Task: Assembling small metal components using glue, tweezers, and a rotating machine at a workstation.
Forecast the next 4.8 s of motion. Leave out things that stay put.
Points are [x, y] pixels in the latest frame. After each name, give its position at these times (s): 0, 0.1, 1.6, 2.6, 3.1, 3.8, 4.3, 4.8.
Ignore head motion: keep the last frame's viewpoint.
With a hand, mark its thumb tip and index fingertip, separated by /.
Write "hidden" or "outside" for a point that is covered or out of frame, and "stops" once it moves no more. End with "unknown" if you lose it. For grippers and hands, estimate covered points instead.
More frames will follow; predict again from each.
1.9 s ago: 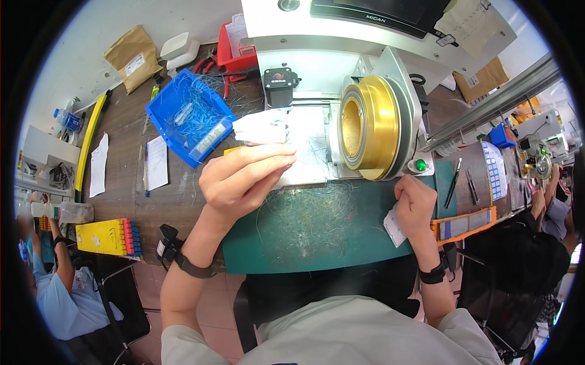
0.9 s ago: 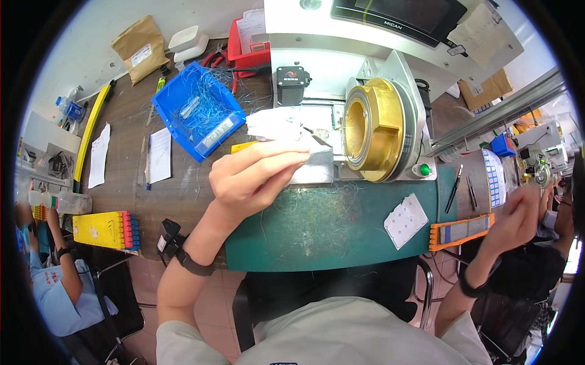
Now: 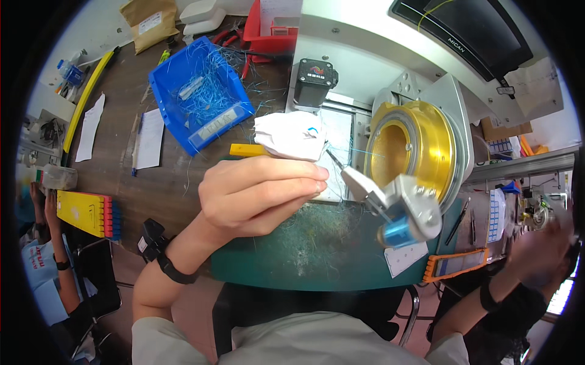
small translucent glue bottle: hidden hidden [476, 204] [556, 176] hidden hidden hidden hidden
white patterned paper card: [405, 256] [405, 256] [405, 256] [405, 256] [405, 256] [408, 249] [398, 217] [376, 186]
left hand: [308, 186]/[317, 182] [311, 190]/[320, 187] [322, 211]/[329, 204] [257, 162]/[291, 160] [296, 177]/[308, 167] [304, 189]/[321, 194] [312, 193]/[325, 192] [314, 198]/[325, 193]
right hand: [556, 219]/[559, 214] [562, 247]/[568, 238] [498, 266]/[498, 182] [543, 172]/[563, 170] [523, 170]/[537, 163] [430, 246]/[437, 232] [395, 188]/[406, 181] [371, 147]/[380, 144]

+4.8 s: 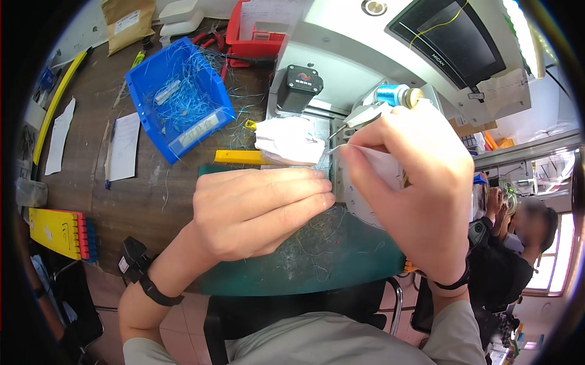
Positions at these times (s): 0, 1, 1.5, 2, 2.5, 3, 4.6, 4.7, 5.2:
white patterned paper card: [373, 184] [413, 234] [395, 234] stops
slim black utility knife: [439, 209] [439, 209] [429, 201] [500, 229] [442, 167] [422, 140] [433, 257] [416, 208] [393, 206]
left hand: [306, 202]/[319, 196] [300, 203]/[312, 202] [275, 191]/[287, 179] [296, 185]/[322, 180] [297, 196]/[317, 191] [307, 203]/[321, 196] [326, 126]/[312, 120] [307, 120]/[298, 115] [311, 120]/[315, 111]
right hand: [361, 150]/[371, 147] [430, 215]/[434, 205] [429, 204]/[437, 199] [492, 237]/[487, 219] [392, 173]/[390, 152] [369, 143]/[369, 138] [385, 250]/[399, 235] [370, 190]/[384, 169] [352, 178]/[361, 154]

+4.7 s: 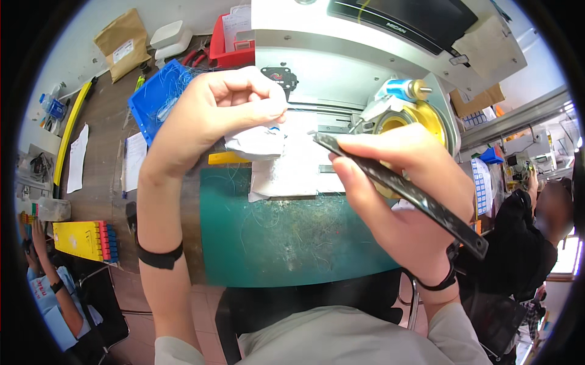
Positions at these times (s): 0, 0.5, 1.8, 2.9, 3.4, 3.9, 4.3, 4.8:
slim black utility knife: [402, 189] [380, 189] [428, 203] [418, 210] stops
left hand: [282, 113]/[275, 110] [289, 112]/[291, 104] [133, 66]/[135, 87] [368, 158]/[374, 143] [377, 153]/[377, 146] [375, 165]/[378, 161] [375, 161]/[378, 157] [463, 135]/[498, 120]
right hand: [345, 172]/[349, 147] [333, 163]/[329, 136] [438, 226]/[438, 205] [308, 132]/[328, 127] [286, 155]/[294, 147] [336, 207]/[333, 193] [492, 156]/[495, 145] [486, 152]/[488, 134]

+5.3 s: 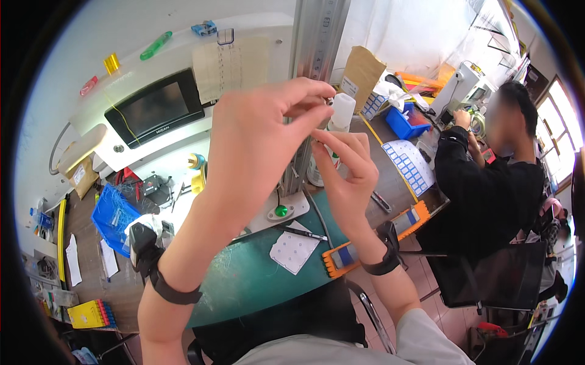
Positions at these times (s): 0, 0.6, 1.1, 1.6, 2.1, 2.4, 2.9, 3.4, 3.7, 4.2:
left hand: [327, 113]/[327, 92] [305, 289]/[284, 269] [308, 286]/[296, 274] [314, 282]/[300, 264] [302, 295]/[290, 219] [349, 274]/[358, 245] [350, 272]/[364, 240] stops
right hand: [318, 150]/[316, 131] [339, 263]/[352, 261] [315, 265]/[299, 261] [326, 255]/[329, 268] [553, 252]/[553, 249] [418, 243]/[423, 237] [400, 244]/[401, 238] [401, 246]/[400, 243] [391, 256]/[397, 251] [378, 260]/[381, 255]

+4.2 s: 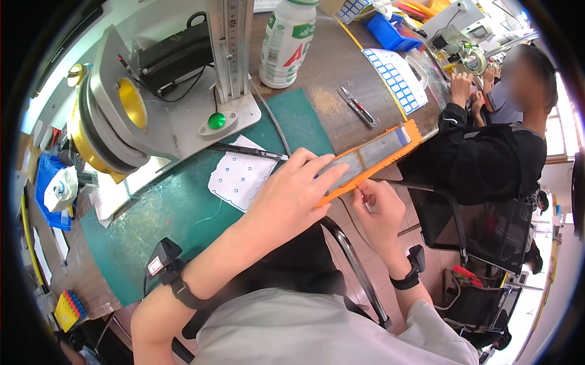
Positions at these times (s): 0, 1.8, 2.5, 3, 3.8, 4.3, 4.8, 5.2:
left hand: [322, 206]/[345, 166] [66, 244]/[64, 223] [63, 126]/[78, 97] outside [163, 275]/[158, 267] unknown
right hand: [359, 189]/[362, 183] [239, 135]/[244, 110] [415, 21]/outside outside [279, 10]/[225, 1] [247, 61]/[244, 64] [192, 75]/[188, 74] [162, 98]/[156, 91]

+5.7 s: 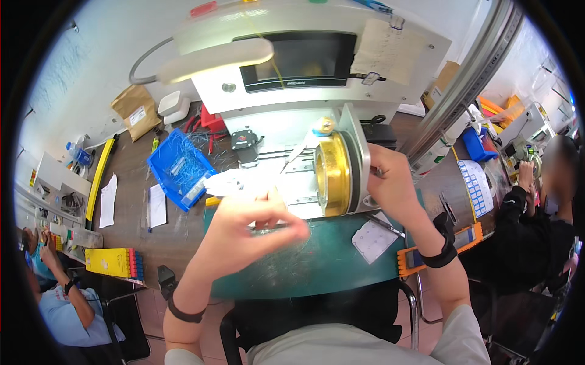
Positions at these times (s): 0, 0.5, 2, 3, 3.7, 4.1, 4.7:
left hand: [294, 232]/[289, 222] [182, 219]/[247, 202] [249, 226]/[246, 221] [293, 175]/[286, 171] [281, 201]/[298, 193] [279, 215]/[285, 206] [245, 218]/[243, 212]
right hand: [359, 168]/[353, 160] [270, 202]/[258, 197] [281, 180]/[263, 184] [303, 169]/[290, 169] [307, 217]/[292, 226] [361, 216]/[364, 221] [361, 211]/[362, 216]

